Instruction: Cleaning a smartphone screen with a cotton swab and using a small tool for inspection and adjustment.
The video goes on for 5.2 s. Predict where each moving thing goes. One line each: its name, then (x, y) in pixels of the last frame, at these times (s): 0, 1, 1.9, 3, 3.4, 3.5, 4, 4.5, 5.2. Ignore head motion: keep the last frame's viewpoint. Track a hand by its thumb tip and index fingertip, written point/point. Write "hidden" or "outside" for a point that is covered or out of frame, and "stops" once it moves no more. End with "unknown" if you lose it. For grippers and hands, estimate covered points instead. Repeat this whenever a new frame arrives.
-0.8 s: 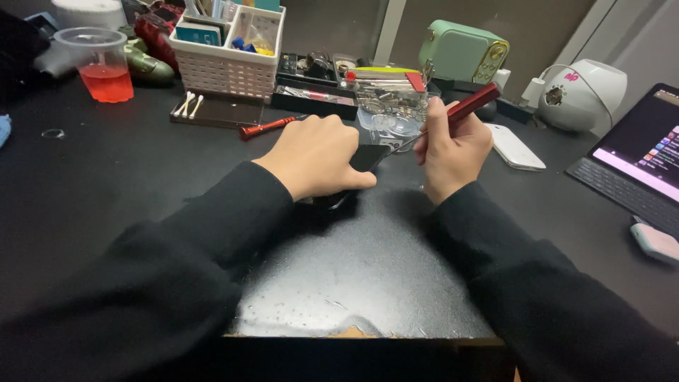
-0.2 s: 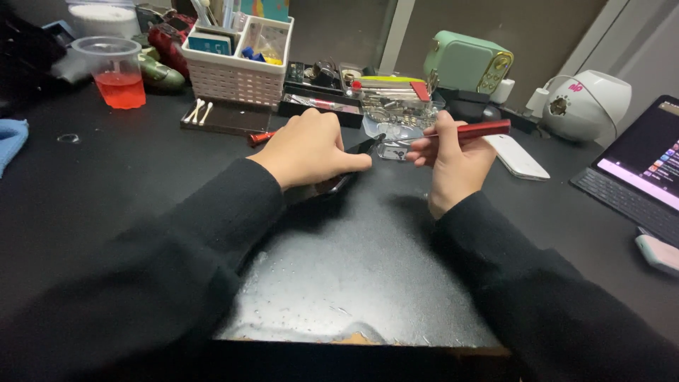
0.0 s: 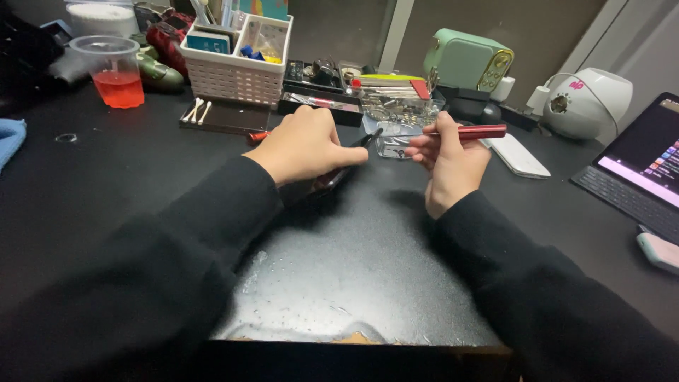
black smartphone: (337, 172) (333, 167) (345, 183) (362, 196) (361, 195) (361, 195) (363, 193) stops
screwdriver with thick dark red handle: (451, 133) (430, 142) (455, 123) (423, 133) (431, 133) (434, 136) (445, 124) (436, 130) (485, 104)
left hand: (373, 154)/(337, 166) (370, 145)/(338, 159) (381, 164)/(335, 166) (378, 198)/(348, 183) (373, 196)/(349, 182) (373, 194)/(349, 181) (373, 193)/(349, 182) (375, 194)/(350, 180) (373, 194)/(341, 180)
right hand: (438, 116)/(427, 132) (428, 126)/(414, 137) (439, 102)/(427, 130) (404, 123)/(402, 149) (411, 114)/(412, 119) (425, 105)/(431, 106) (455, 101)/(459, 95) (435, 108)/(444, 104) (505, 70)/(490, 80)

